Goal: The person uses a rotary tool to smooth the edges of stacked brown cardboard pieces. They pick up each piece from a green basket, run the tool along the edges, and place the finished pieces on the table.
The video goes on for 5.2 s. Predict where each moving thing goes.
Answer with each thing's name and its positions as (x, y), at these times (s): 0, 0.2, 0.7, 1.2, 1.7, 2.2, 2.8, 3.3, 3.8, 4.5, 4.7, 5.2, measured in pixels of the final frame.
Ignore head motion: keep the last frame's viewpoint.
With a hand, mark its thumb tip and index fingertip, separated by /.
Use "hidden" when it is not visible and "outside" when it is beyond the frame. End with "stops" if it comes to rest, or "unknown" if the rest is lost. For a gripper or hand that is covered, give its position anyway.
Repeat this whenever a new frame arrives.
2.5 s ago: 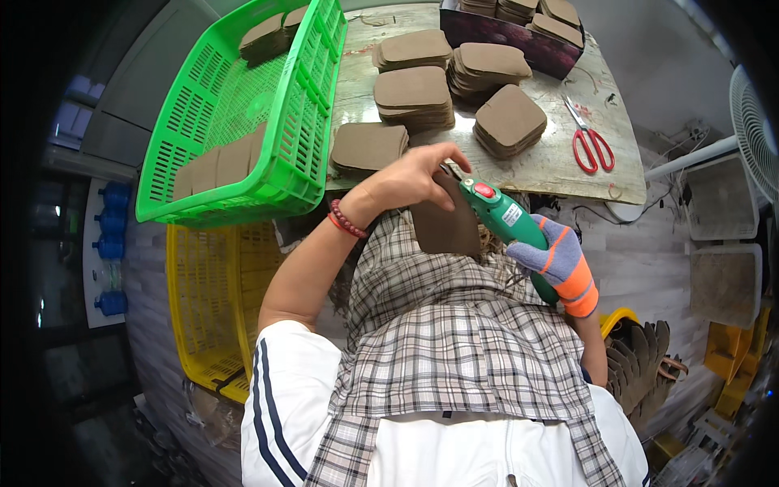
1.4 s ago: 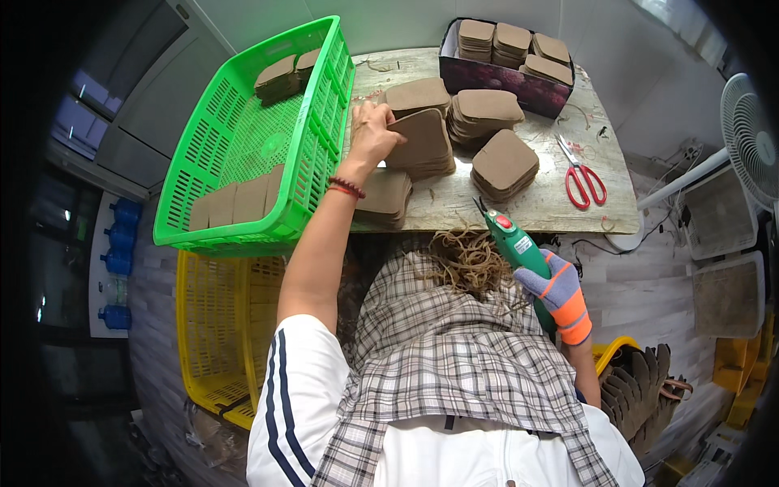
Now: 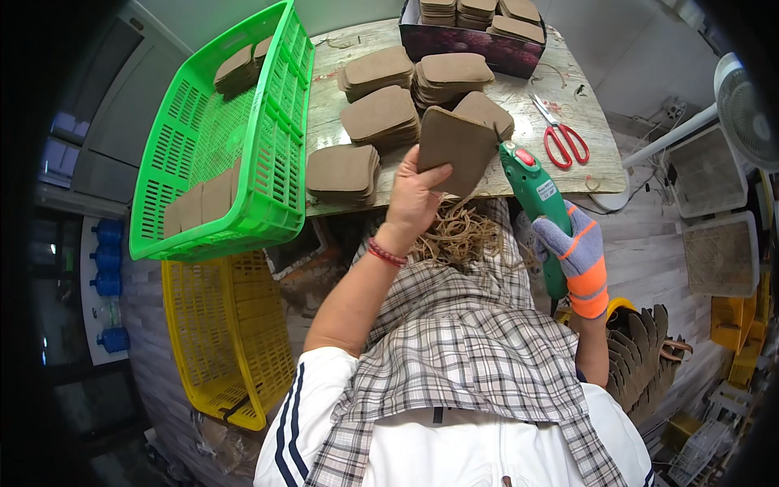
green electric cutter: (536, 195) (528, 205) (514, 212) (507, 218) (494, 228) (486, 224) (505, 219) (506, 214) (506, 212) (519, 196) (528, 192) (526, 202)
brown rounded cardboard piece: (455, 150) (437, 149) (442, 195) (410, 190) (398, 188) (416, 225) (339, 167) stops
brown rounded cardboard piece: (377, 111) (377, 111) (377, 111) (377, 111) (377, 111) (377, 111) (377, 111) (383, 110) (382, 105) (436, 113) (457, 134) (439, 153)
left hand: (449, 166)/(443, 141) (423, 163)/(424, 137) (428, 202)/(436, 177) (405, 182)/(399, 165) (395, 172)/(389, 140) (425, 207)/(438, 151) (336, 144)/(329, 116) (364, 126)/(355, 95) (368, 121)/(357, 108) (446, 135)/(436, 117) (465, 156)/(456, 135) (428, 175)/(428, 145)
right hand: (534, 222)/(536, 213) (528, 235)/(531, 220) (512, 243)/(517, 223) (507, 246)/(508, 229) (499, 257)/(502, 239) (491, 252)/(492, 233) (504, 242)/(506, 228) (503, 238)/(508, 226) (504, 234)/(509, 221) (514, 222)/(520, 212) (523, 215)/(527, 209) (526, 229)/(528, 218)

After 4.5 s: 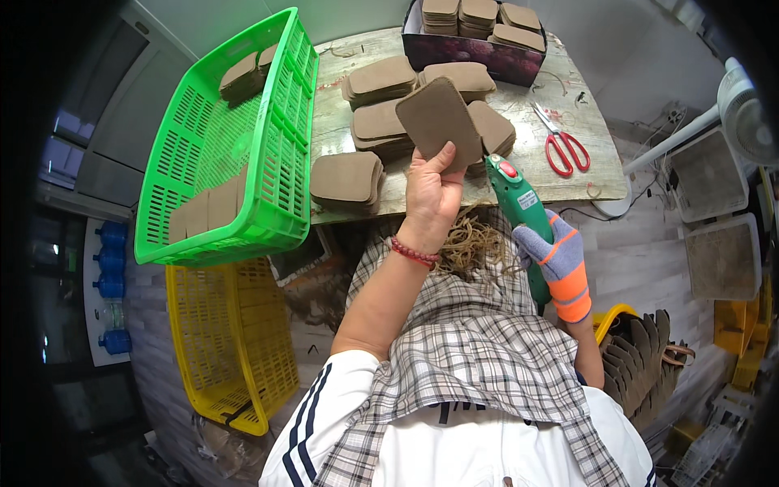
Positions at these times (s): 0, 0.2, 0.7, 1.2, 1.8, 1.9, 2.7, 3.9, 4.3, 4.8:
green electric cutter: (520, 205) (529, 201) (527, 211) (508, 216) (498, 226) (496, 228) (492, 222) (513, 204) (515, 210) (511, 210)
brown rounded cardboard piece: (438, 123) (460, 145) (440, 166) (431, 199) (386, 193) (387, 194) (434, 231) (329, 183) (346, 175) (346, 175)
left hand: (448, 145)/(439, 127) (467, 166)/(458, 145) (431, 184)/(431, 155) (420, 209)/(431, 182) (391, 177)/(387, 160) (390, 176)/(387, 159) (437, 206)/(440, 186) (325, 164)/(317, 151) (376, 126)/(363, 104) (375, 120)/(361, 119)
right hand: (516, 230)/(521, 220) (524, 224)/(528, 218) (527, 237)/(529, 227) (507, 248)/(514, 225) (500, 254)/(503, 239) (499, 256)/(502, 241) (494, 251)/(495, 231) (511, 226)/(517, 215) (513, 233)/(519, 223) (506, 235)/(514, 220)

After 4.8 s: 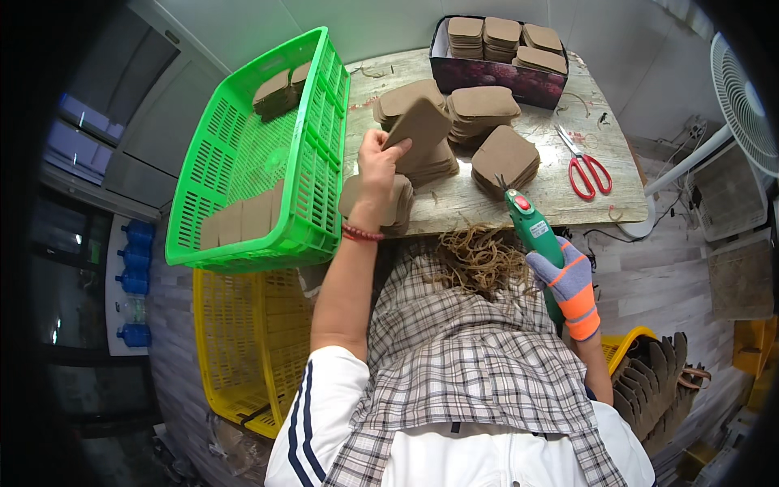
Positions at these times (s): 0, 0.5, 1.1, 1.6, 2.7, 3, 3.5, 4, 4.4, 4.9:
green electric cutter: (534, 234) (539, 229) (553, 217) (541, 238) (517, 252) (512, 256) (521, 250) (527, 247) (530, 243) (540, 228)
brown rounded cardboard piece: (417, 133) (457, 145) (486, 185) (451, 189) (425, 220) (437, 236) (383, 208) (377, 202) stops
brown rounded cardboard piece: hidden (410, 147) (410, 147) (410, 147) (410, 147) (410, 147) (410, 147) (419, 143) (416, 144) (456, 143)
left hand: (408, 142)/(394, 141) (463, 158)/(455, 142) (490, 199)/(482, 176) (441, 196)/(443, 171) (425, 203)/(426, 185) (445, 219)/(446, 200) (378, 187)/(366, 151) (400, 151)/(392, 130) (405, 156)/(390, 139) (462, 161)/(451, 141)
right hand: (529, 257)/(538, 242) (533, 254)/(539, 242) (545, 243)/(550, 235) (539, 268)/(547, 246) (520, 280)/(523, 265) (515, 283)/(519, 268) (520, 276)/(524, 259) (526, 272)/(531, 255) (527, 267)/(532, 252) (534, 251)/(540, 242)

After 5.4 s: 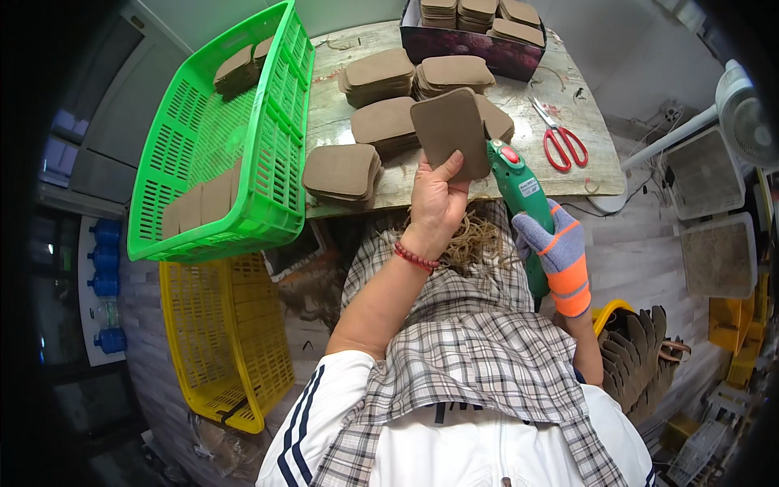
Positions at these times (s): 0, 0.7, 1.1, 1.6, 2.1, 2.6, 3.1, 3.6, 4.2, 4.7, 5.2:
green electric cutter: (522, 192) (519, 211) (510, 210) (505, 218) (488, 232) (487, 232) (500, 222) (503, 214) (516, 197) (529, 187) (526, 206)
brown rounded cardboard piece: (450, 134) (427, 154) (440, 192) (401, 184) (404, 204) (392, 210) (346, 168) stops
brown rounded cardboard piece: (383, 119) (383, 119) (383, 119) (383, 119) (383, 119) (383, 119) (383, 119) (382, 92) (431, 112) (462, 154) (435, 159)
left hand: (457, 153)/(447, 133) (412, 168)/(415, 144) (425, 200)/(433, 174) (393, 175)/(388, 158) (405, 188)/(404, 167) (386, 190)/(384, 144) (366, 127)/(363, 98) (383, 108)/(368, 97) (438, 130)/(422, 108) (466, 169)/(456, 145) (421, 176)/(425, 143)
right hand: (516, 218)/(520, 211) (519, 242)/(524, 221) (510, 242)/(517, 218) (506, 248)/(507, 231) (493, 261)/(495, 244) (489, 260)/(491, 240) (500, 246)/(504, 233) (501, 237)/(507, 222) (511, 222)/(516, 215) (523, 214)/(527, 206) (526, 237)/(529, 220)

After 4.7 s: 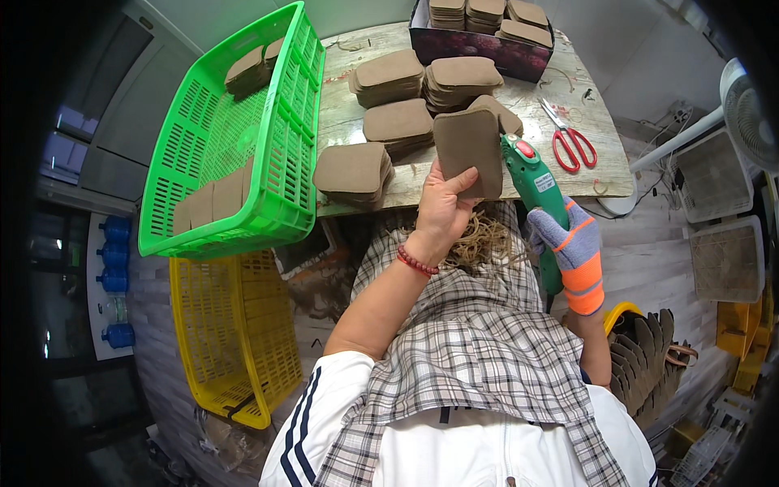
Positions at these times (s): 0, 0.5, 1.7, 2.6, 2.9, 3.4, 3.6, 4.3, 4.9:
green electric cutter: (537, 187) (534, 206) (509, 223) (485, 230) (502, 222) (510, 222) (511, 221) (522, 195) (527, 197)
brown rounded cardboard piece: (469, 153) (442, 159) (410, 180) (427, 243) (345, 169) stops
brown rounded cardboard piece: (397, 119) (397, 119) (397, 119) (397, 119) (397, 119) (397, 119) (403, 117) (427, 103) (451, 124)
left hand: (474, 170)/(464, 146) (430, 176)/(433, 143) (403, 171)/(407, 157) (431, 229)/(451, 165) (336, 160)/(331, 130) (382, 133)/(380, 103) (382, 137)/(376, 106) (426, 126)/(419, 109) (451, 140)/(444, 123)
right hand: (531, 213)/(534, 206) (533, 237)/(537, 220) (513, 250)/(513, 237) (491, 259)/(492, 239) (505, 251)/(507, 235) (509, 246)/(512, 233) (509, 245)/(513, 232) (521, 222)/(524, 215) (521, 223)/(528, 217)

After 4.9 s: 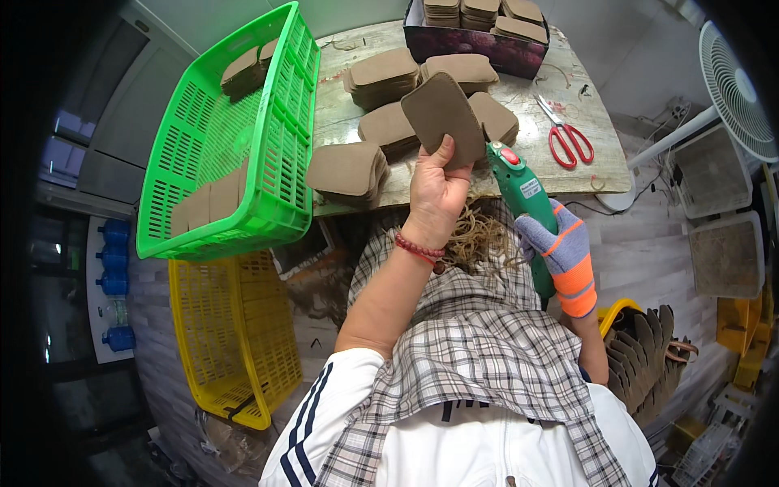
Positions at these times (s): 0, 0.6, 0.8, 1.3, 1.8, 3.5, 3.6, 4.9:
green electric cutter: (523, 194) (538, 187) (537, 198) (525, 211) (523, 212) (525, 201) stops
brown rounded cardboard piece: (443, 121) (467, 155) (454, 152) (449, 176) (435, 176) (425, 169) (420, 161) (341, 175)
left hand: (446, 137)/(439, 121) (461, 171)/(457, 151) (440, 167)/(438, 146) (433, 182)/(439, 161) (421, 179)/(415, 163) (414, 171)/(415, 140) (401, 163)/(399, 138) (330, 186)/(341, 143)
right hand: (518, 220)/(524, 214) (534, 215)/(536, 204) (533, 228)/(536, 215) (525, 243)/(530, 219) (525, 241)/(527, 229) (519, 231)/(521, 215) stops

